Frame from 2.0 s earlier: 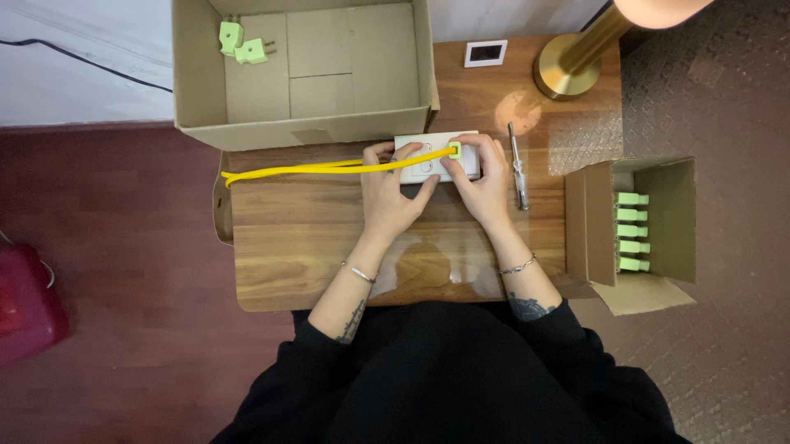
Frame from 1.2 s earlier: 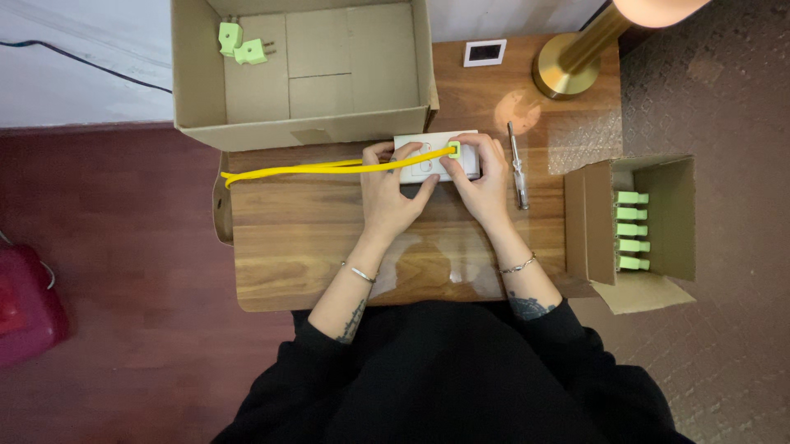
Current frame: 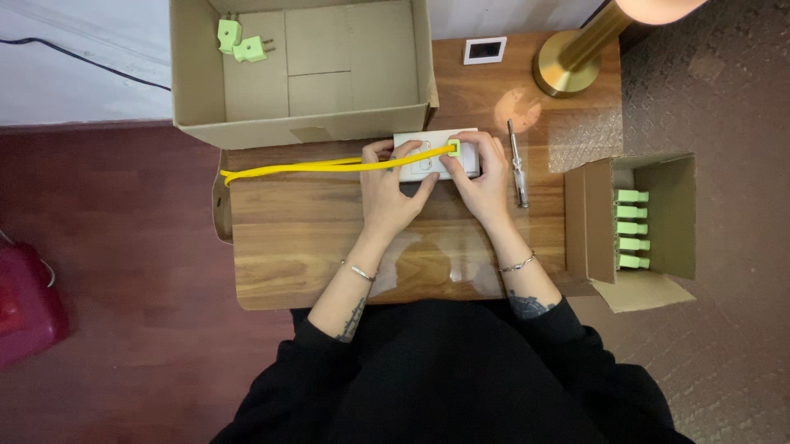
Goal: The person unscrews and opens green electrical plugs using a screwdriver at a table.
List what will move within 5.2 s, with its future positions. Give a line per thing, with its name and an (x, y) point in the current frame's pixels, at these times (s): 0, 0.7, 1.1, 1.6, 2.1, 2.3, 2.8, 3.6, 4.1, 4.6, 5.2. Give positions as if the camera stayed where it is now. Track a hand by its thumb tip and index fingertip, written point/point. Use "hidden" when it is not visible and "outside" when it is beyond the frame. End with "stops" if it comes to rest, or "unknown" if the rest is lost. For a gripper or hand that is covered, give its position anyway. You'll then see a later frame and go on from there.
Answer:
left hand: (438, 175)/(421, 142) (438, 177)/(422, 142) (438, 176)/(421, 143) (438, 177)/(422, 143) (438, 176)/(422, 143) (438, 176)/(426, 144) (437, 177)/(432, 145) (426, 160)/(404, 139) (434, 163)/(406, 138) (448, 179)/(424, 139) (449, 179)/(425, 139)

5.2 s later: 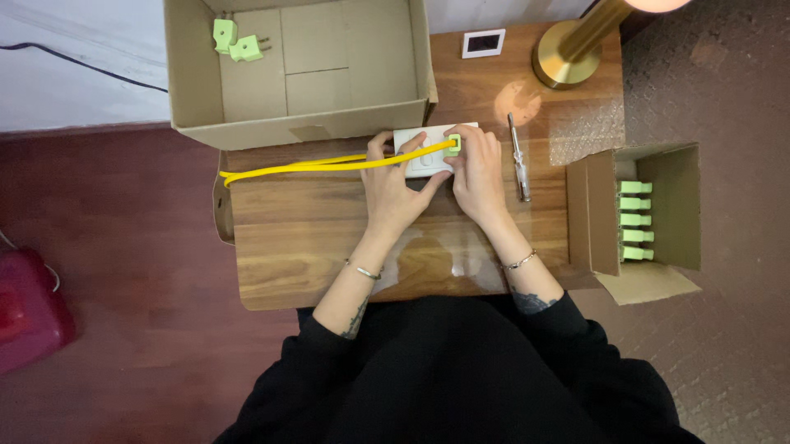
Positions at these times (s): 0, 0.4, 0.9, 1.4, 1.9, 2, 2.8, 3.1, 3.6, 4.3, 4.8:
green plug body: (453, 144) (459, 148) (465, 189) (449, 205) (450, 201) (451, 202) (448, 202) (449, 202) (447, 204) (446, 205) (440, 205)
clear-handled screwdriver: (518, 158) (518, 158) (518, 158) (518, 158) (517, 163) (525, 162) (480, 188) (473, 190) (469, 189) (467, 189) (455, 192)
yellow cable: (333, 168) (336, 168) (335, 193) (326, 203) stops
left hand: (450, 175)/(425, 136) (449, 175)/(424, 137) (458, 228)/(453, 224) (443, 216)/(442, 203) stops
right hand: (445, 155)/(448, 136) (452, 156)/(454, 135) (461, 200)/(466, 177) (457, 214)/(459, 189) (518, 178)/(533, 177) (526, 177)/(537, 173) (466, 183)/(486, 181) (454, 183)/(483, 186) (448, 186)/(478, 186) (447, 188)/(474, 188) (445, 199)/(447, 188)

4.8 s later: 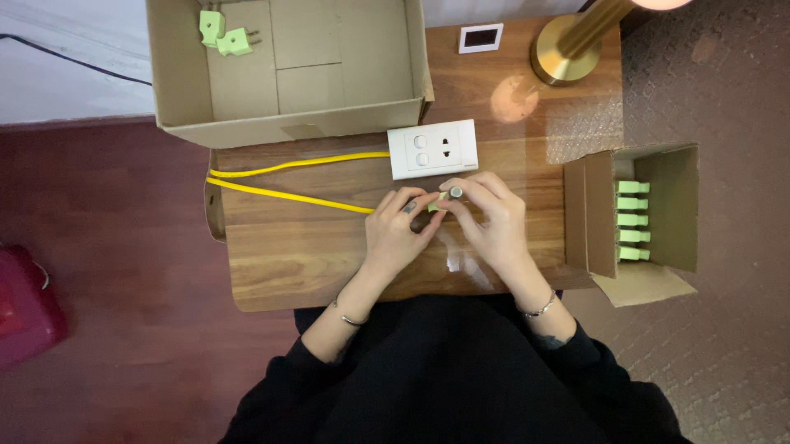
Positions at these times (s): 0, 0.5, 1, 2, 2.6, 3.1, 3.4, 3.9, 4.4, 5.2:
clear-handled screwdriver: (452, 194) (461, 203) (457, 193) (466, 208) (457, 196) (461, 203) (456, 195) (453, 199) (517, 182) (516, 157)
right hand: (441, 200)/(443, 188) (444, 215)/(451, 190) (466, 194)/(442, 181) (440, 222)/(457, 195) (459, 197)/(442, 187) (441, 216)/(457, 197) (462, 200)/(441, 190) (444, 206)/(443, 191) (509, 181)/(522, 175) (507, 184)/(503, 172)

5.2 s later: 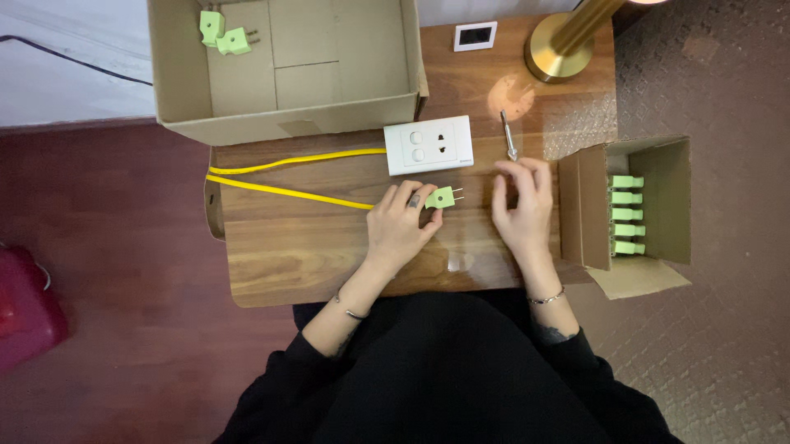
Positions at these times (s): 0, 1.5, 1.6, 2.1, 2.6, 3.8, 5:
green plug cover: hidden (449, 199) (454, 191) (450, 188) (462, 182) (468, 180) (468, 180)
metal plug prong: (458, 189) hidden hidden hidden hidden (455, 205) (459, 191)
metal plug prong: (458, 197) hidden hidden hidden hidden hidden (454, 215)
left hand: (437, 214)/(433, 192) (410, 220)/(415, 215) stops
right hand: (502, 178)/(498, 167) (455, 210)/(456, 189) (460, 202)/(461, 182) (465, 196)/(462, 193) (476, 194)/(474, 189) (462, 205)/(462, 207) (460, 214)/(461, 210)

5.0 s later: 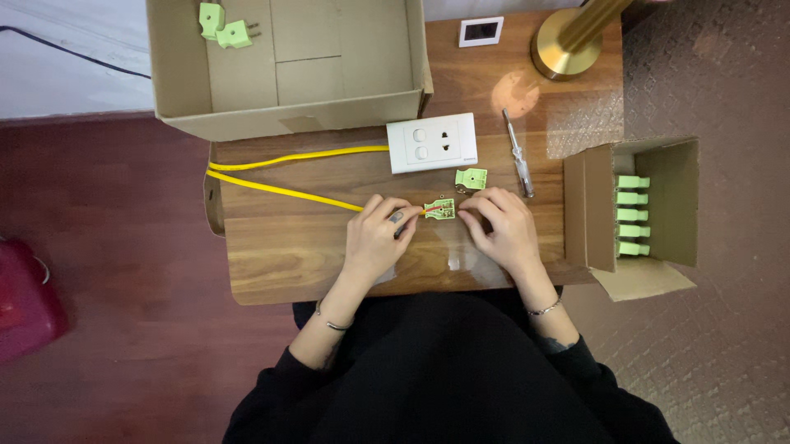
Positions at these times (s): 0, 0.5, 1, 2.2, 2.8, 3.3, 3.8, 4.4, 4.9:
yellow cable: (318, 199) (318, 198) (318, 199) (322, 182) stops
metal plug prong: (457, 213) (458, 213) (463, 198) hidden hidden (462, 203) (456, 212) stops
left hand: (413, 219)/(418, 214) (414, 218)/(419, 213) (413, 218)/(418, 214) (431, 179)/(435, 178) (415, 192)/(422, 178) (438, 223)/(434, 199) stops
right hand: (463, 213)/(463, 209) (464, 215)/(462, 210) (472, 204)/(473, 203) (454, 217)/(454, 200) (456, 218)/(455, 198) (467, 210)/(468, 206) (460, 216)/(459, 212) (473, 198)/(472, 196) (474, 198)/(475, 197)

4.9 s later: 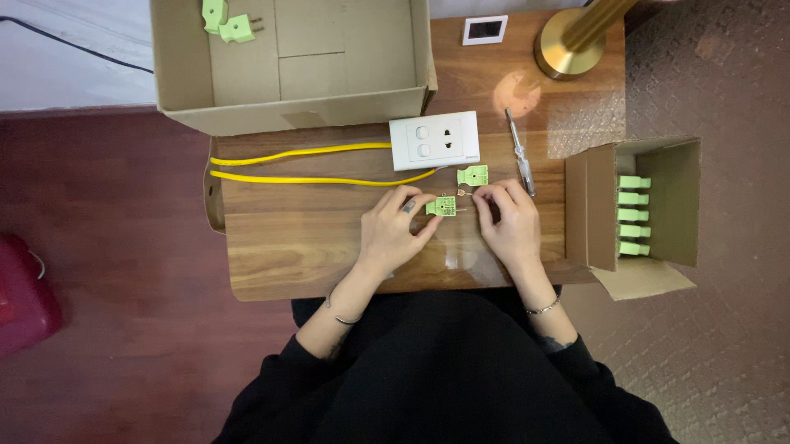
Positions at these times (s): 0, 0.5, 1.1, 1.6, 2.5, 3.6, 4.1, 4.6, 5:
green plug cover: (473, 175) (473, 175) (471, 176) (482, 178) (474, 183) (441, 207) stops
right hand: (476, 197)/(477, 196) (466, 201)/(468, 201) (479, 188)/(471, 176) (485, 188)/(483, 176) (474, 196)/(484, 176) (445, 217)/(444, 195) (446, 220)/(445, 202) (452, 216)/(451, 205) (450, 219)/(452, 203)

